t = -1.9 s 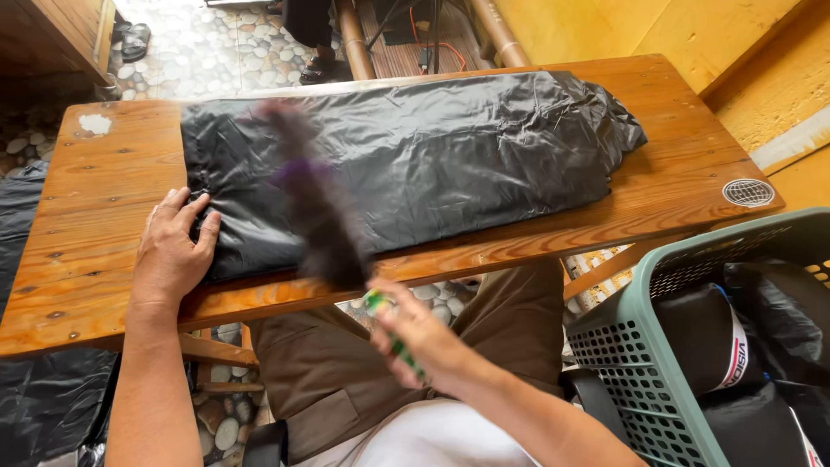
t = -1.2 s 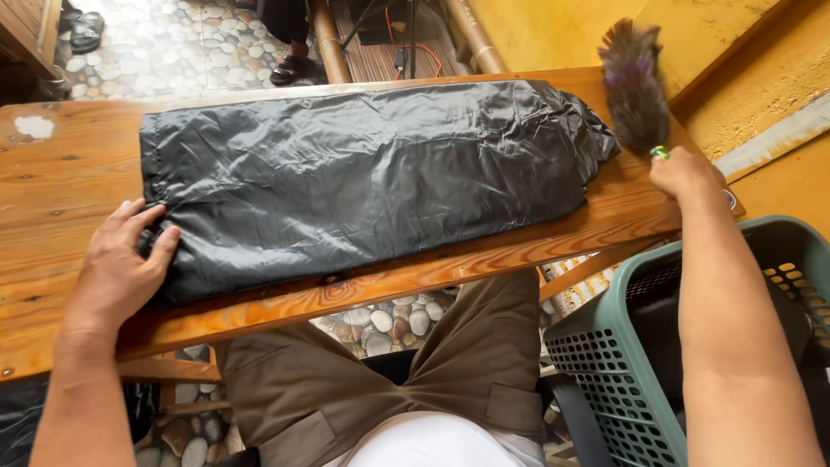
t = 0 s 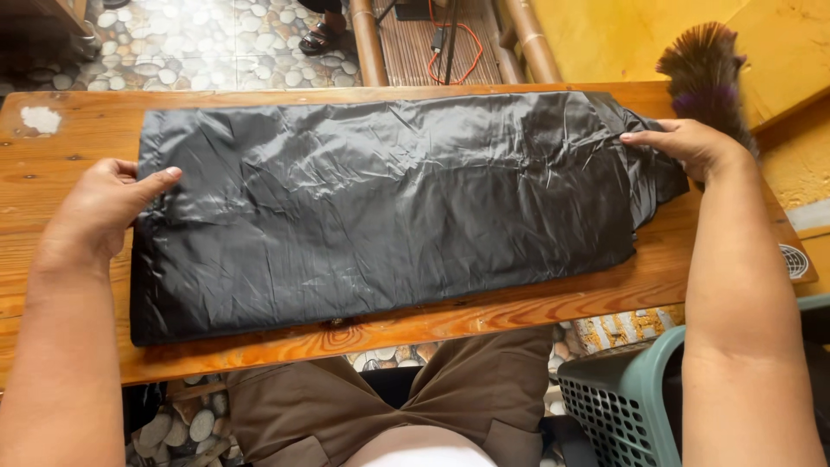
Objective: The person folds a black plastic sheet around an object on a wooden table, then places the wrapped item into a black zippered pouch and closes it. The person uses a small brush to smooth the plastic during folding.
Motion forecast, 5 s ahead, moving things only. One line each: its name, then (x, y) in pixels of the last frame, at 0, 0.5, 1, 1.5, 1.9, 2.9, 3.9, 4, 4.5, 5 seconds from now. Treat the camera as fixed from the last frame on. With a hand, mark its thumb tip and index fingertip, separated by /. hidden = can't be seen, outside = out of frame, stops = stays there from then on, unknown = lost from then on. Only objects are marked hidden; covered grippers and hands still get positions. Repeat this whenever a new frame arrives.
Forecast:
black plastic sheet: (396, 208) (392, 213) (380, 174) (370, 166) (383, 200) (363, 203) (391, 178) (389, 178) (391, 190) (389, 179)
left hand: (178, 171)/(148, 176) (170, 185)/(163, 183) (142, 149)/(145, 134) (14, 164)/(99, 191) (131, 294)/(172, 249) (132, 234)/(139, 227) (249, 166)/(229, 141) (242, 165)/(228, 141) (413, 149)/(387, 132) (359, 131)/(347, 138)
right hand: (621, 139)/(624, 138) (618, 145)/(619, 139) (621, 134)/(610, 105) (678, 130)/(661, 120) (634, 166)/(611, 118) (543, 207)/(536, 204) (526, 129)/(558, 133) (529, 127)/(558, 135) (526, 126)/(555, 126) (538, 114)/(555, 130)

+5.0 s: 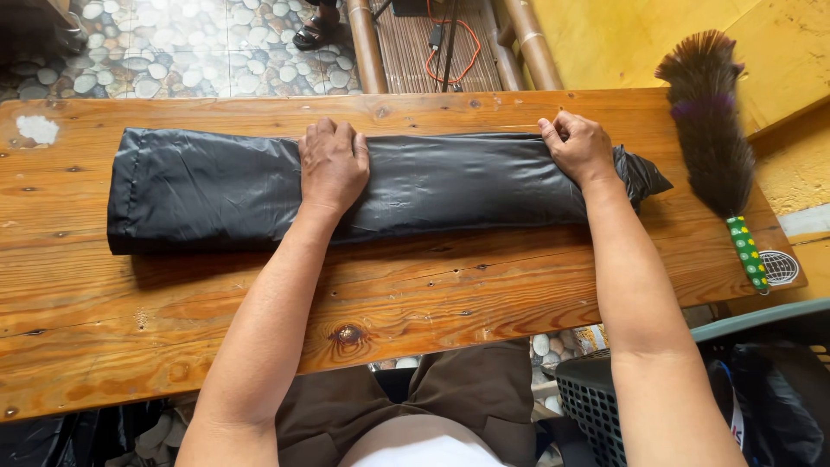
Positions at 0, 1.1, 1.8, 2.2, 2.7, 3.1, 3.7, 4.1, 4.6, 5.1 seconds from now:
black plastic sheet: (392, 185) (385, 183) (398, 187) (396, 187) (400, 184) (399, 182) (399, 177) (412, 177) (413, 178) (393, 178)
feather duster with green handle: (717, 156) (717, 156) (717, 156) (717, 156) (711, 158) (707, 152) (689, 153) (281, 361) (353, 358) (600, 336)
left hand: (363, 139)/(351, 144) (363, 138)/(353, 142) (227, 186)/(208, 153) (204, 194)/(186, 155) (173, 179)/(169, 149) (173, 177)/(173, 150) (185, 179)/(181, 153) (154, 162)/(167, 145) (138, 162)/(160, 140) (198, 187)/(180, 154)
right hand: (540, 121)/(557, 137) (541, 166)/(553, 138) (545, 167)/(554, 137) (572, 156)/(569, 129) (705, 203)/(735, 190) (722, 189)/(736, 190) (655, 150)/(651, 147) (356, 404)/(356, 341) (387, 404)/(392, 347) (598, 307)/(583, 321)

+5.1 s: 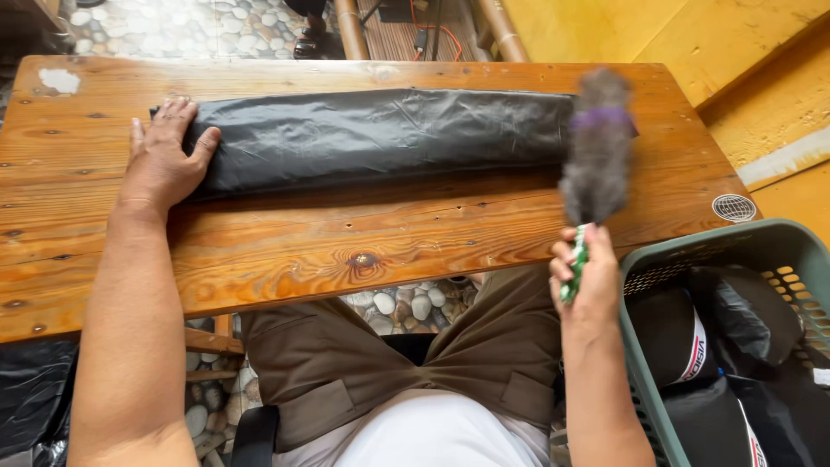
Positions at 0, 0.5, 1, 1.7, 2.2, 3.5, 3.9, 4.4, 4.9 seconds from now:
black plastic sheet: (396, 134) (410, 132) (398, 133) (414, 134) (412, 134) (406, 136) stops
feather duster with green handle: (595, 179) (374, 216) (617, 124) (654, 100) stops
left hand: (217, 133)/(198, 106) (192, 115)/(195, 100) (210, 128)/(197, 105) (209, 131)/(194, 108) (214, 134)/(195, 114) (395, 110)/(375, 93) (239, 129)/(209, 106) stops
right hand: (588, 225)/(576, 237) (426, 304)/(415, 260) (613, 146)/(604, 157) (623, 99)/(640, 77) (538, 120)/(544, 100) (440, 121)/(443, 98) (441, 123)/(443, 100) (518, 105)/(528, 90) (527, 103)/(525, 93)

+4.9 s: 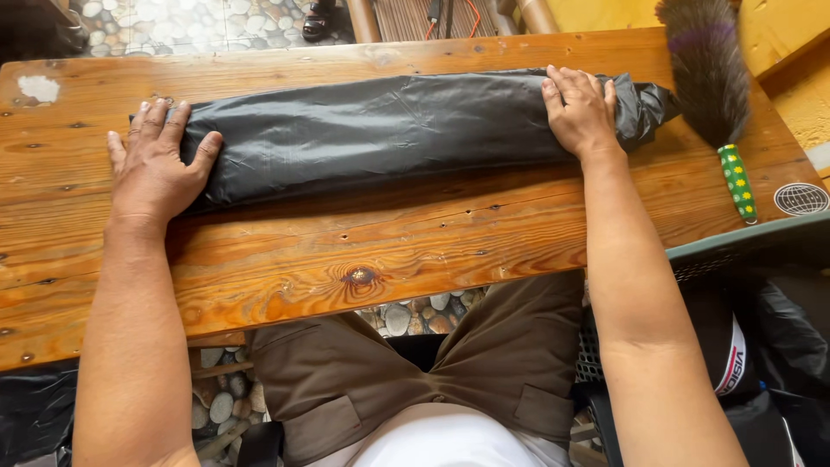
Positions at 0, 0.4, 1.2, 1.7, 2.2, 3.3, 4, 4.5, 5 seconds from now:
black plastic sheet: (402, 127) (405, 128) (416, 127) (436, 123) (415, 129) (422, 120) (442, 120) (459, 117) (464, 116)
left hand: (218, 136)/(188, 107) (217, 135)/(186, 107) (214, 136)/(184, 105) (215, 136)/(183, 102) (185, 121)/(162, 91) (150, 131)/(129, 141) (228, 161)/(202, 138) (247, 186)/(248, 132) (271, 112)/(255, 77)
right hand: (547, 84)/(546, 70) (543, 85)/(545, 71) (551, 91)/(550, 73) (348, 109)/(347, 73) (220, 158)/(213, 123) (217, 153)/(212, 120) (221, 152)/(223, 119) (254, 79)/(272, 61) (281, 103)/(270, 61)

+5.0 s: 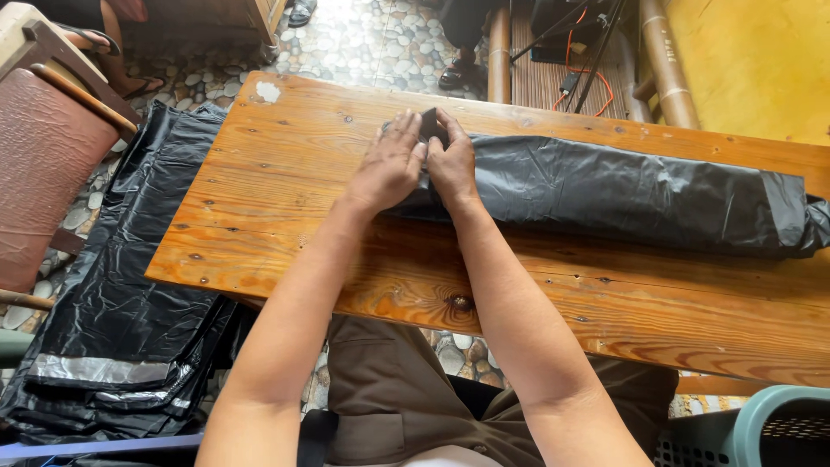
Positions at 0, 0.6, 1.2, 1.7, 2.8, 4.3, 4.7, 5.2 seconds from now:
black plastic sheet: (597, 188) (593, 187) (593, 190) (595, 188) (610, 183) (621, 186) stops
left hand: (427, 146)/(422, 117) (441, 173)/(433, 136) (401, 151)/(374, 159) (409, 166)/(396, 162) (428, 169)/(394, 147) (451, 201)/(469, 155) (474, 202)/(488, 165) (514, 160)/(509, 132)
right hand: (434, 140)/(437, 107) (413, 115)/(409, 99) (405, 135)/(406, 120) (420, 124)/(412, 114) (442, 163)/(450, 139) (535, 113)/(529, 102) (504, 164)/(507, 142) (507, 171)/(506, 145)

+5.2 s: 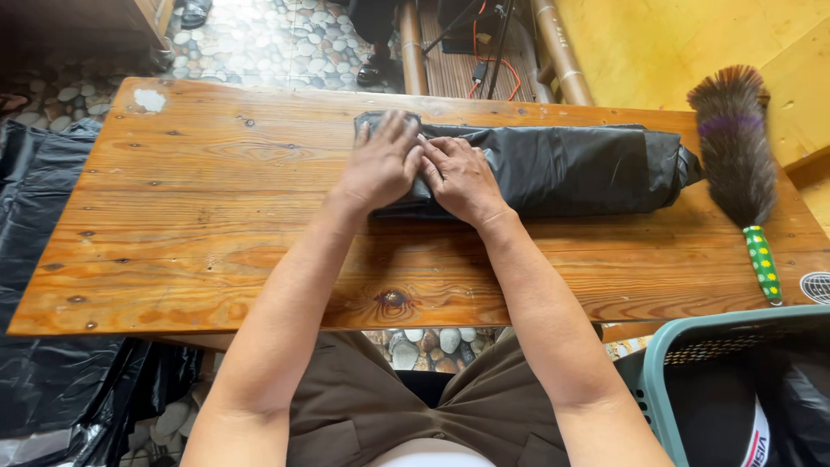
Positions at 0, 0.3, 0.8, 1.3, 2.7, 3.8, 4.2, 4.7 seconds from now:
black plastic sheet: (525, 171) (528, 170) (524, 170) (521, 170) (506, 175) stops
left hand: (425, 151)/(418, 124) (428, 157)/(420, 133) (427, 157)/(420, 132) (423, 165)/(421, 134) (430, 178)/(426, 153) (474, 177)/(460, 149) stops
right hand: (420, 162)/(416, 137) (446, 157)/(442, 130) (440, 164)/(429, 141) (432, 169)/(431, 134) (493, 154)/(508, 135) (556, 151)/(567, 139) (570, 158)/(578, 141) (582, 154)/(584, 135)

